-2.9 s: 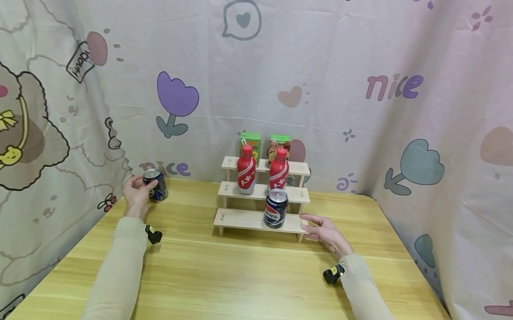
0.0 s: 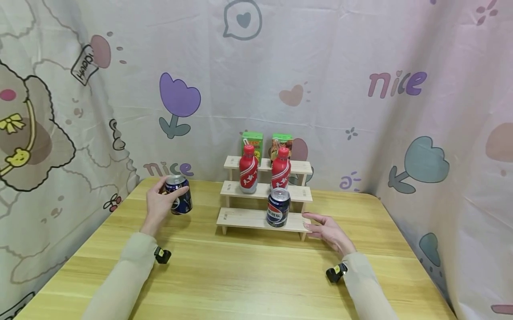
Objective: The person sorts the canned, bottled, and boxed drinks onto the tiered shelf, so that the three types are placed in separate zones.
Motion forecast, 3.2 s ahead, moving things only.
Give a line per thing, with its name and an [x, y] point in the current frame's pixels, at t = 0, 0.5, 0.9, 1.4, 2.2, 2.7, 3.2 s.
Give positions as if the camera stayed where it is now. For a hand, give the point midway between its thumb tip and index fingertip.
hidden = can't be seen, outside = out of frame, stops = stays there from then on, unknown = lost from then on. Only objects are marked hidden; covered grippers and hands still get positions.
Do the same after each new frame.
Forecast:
blue Pepsi can: [179, 195] [192, 196] [203, 198] [215, 203] [233, 204] [242, 206] [245, 205]
left hand: [173, 182] [184, 183] [197, 187] [211, 192] [229, 195] [239, 197] [243, 196]

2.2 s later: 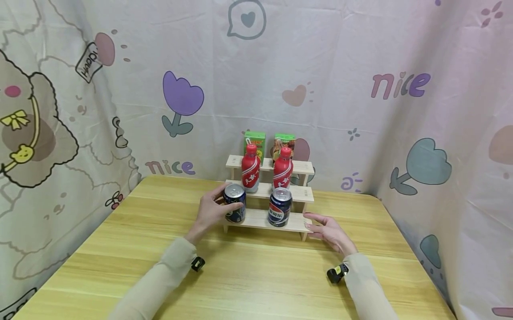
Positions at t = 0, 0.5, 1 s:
blue Pepsi can: [235, 204] [244, 205] [247, 204]
left hand: [231, 194] [241, 196] [245, 195]

